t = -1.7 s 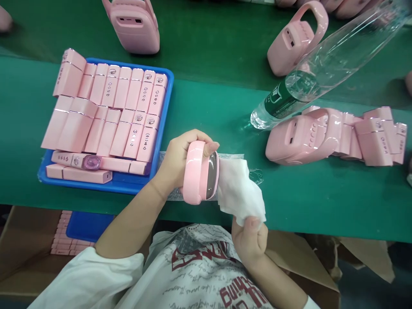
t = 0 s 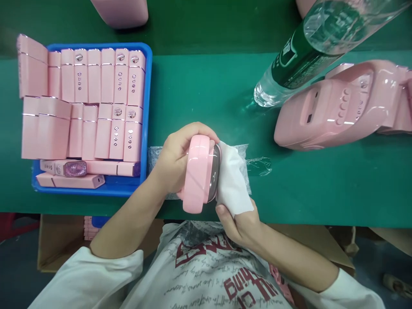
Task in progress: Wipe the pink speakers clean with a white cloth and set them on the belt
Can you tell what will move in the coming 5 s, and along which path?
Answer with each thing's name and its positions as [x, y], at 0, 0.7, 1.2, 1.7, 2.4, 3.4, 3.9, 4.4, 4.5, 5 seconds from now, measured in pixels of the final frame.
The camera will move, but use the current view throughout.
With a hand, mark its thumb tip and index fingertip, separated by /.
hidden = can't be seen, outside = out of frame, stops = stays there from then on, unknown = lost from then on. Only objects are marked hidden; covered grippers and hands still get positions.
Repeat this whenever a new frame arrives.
pink speaker with handle: [200, 173] [197, 182] [207, 188] [226, 200] [228, 191] [215, 182] stops
white cloth: [233, 179] [238, 154] [239, 147] [254, 168] [254, 161] [242, 150] [297, 177] outside hidden hidden
left hand: [218, 143]/[218, 145] [174, 163]/[176, 135] [203, 217]/[198, 168] [214, 218]/[224, 178] [220, 214]/[222, 170] [216, 201]/[220, 163] [207, 197]/[201, 144] [342, 258]/[357, 239] [367, 216]/[337, 202] outside/[375, 221]
right hand: [220, 206]/[212, 204] [243, 173]/[259, 184] [218, 212]/[213, 151] [222, 218]/[223, 166] [222, 211]/[228, 167] [228, 214]/[220, 153] [285, 207]/[261, 162] outside/[394, 250] outside/[383, 231] outside

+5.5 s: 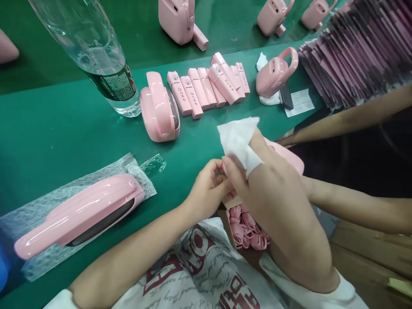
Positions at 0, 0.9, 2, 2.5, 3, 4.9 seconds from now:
white cloth: [287, 158] [261, 169] [230, 153] [230, 159] [230, 165] hidden
pink speaker with handle: [283, 161] [241, 136] [197, 161] [196, 166] [194, 171] hidden
pink speaker with handle: [6, 47] [6, 47] [6, 47] outside outside outside
left hand: [248, 176]/[228, 174] [237, 173]/[226, 175] unknown

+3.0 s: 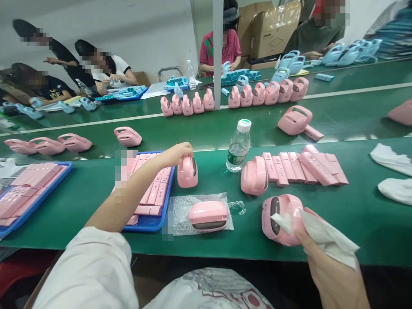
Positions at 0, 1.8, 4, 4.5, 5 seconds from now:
white cloth: [322, 233] outside hidden hidden hidden
pink speaker with handle: [283, 220] outside outside outside [260, 260]
left hand: [183, 158]/[189, 160] [288, 243]/[314, 273] [250, 253]/[279, 295] [257, 243]/[277, 276] [255, 223]/[272, 238]
right hand: [288, 217]/[291, 206] [386, 306]/[378, 287] unknown

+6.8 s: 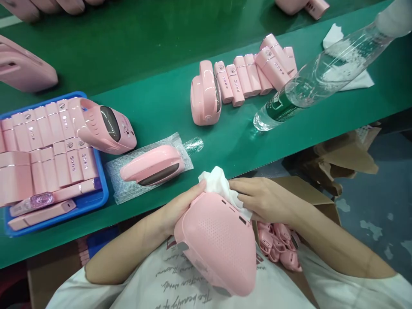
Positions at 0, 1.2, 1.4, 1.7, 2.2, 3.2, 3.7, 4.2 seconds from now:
white cloth: [222, 189] [220, 192] [225, 194] [238, 199] [217, 194] [257, 176] [218, 188] [210, 178]
pink speaker with handle: [218, 242] [218, 254] [213, 260] [214, 265] [214, 264] [204, 261] [212, 267] [220, 236]
left hand: [210, 181]/[226, 193] [215, 195]/[229, 201] [213, 198]/[231, 213] [213, 200]/[230, 216] [211, 199]/[225, 210] [202, 189]/[221, 217] [205, 195]/[226, 213] [210, 183]/[218, 198]
right hand: [235, 200]/[234, 205] [236, 210]/[230, 211] unknown

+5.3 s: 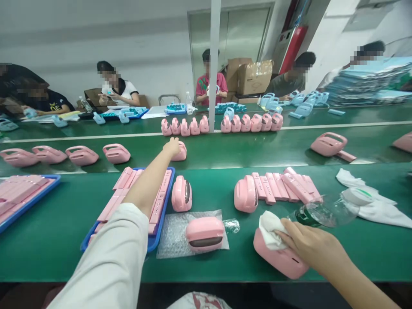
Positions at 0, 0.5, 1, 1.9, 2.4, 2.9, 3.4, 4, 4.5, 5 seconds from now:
white cloth: [272, 230] [271, 226] [281, 228] [285, 224] [322, 251] [335, 271] [288, 222] [268, 223] [258, 202] [224, 223]
pink speaker with handle: [280, 252] [280, 250] [287, 254] [266, 245] [272, 248] [273, 246] [283, 237] [297, 238] stops
pink speaker with handle: [178, 151] [182, 155] [207, 184] [205, 187] [205, 187] [205, 187] [205, 187] [206, 189] [212, 185] [222, 192]
left hand: [183, 147]/[180, 142] [182, 150]/[180, 147] [207, 175]/[209, 175] [277, 277]/[232, 211] [278, 275]/[238, 206] [284, 285]/[244, 205] [253, 272]/[256, 238] [208, 183]/[204, 184] [205, 180]/[201, 181] [215, 213]/[215, 192]
right hand: [279, 228]/[284, 228] [283, 223]/[289, 233] [294, 228]/[297, 233] [290, 226]/[278, 228] [306, 242]/[286, 224] [308, 252]/[293, 229] [294, 225]/[294, 220] [269, 220]/[266, 221] [262, 202]/[258, 195] [221, 229]/[214, 199]

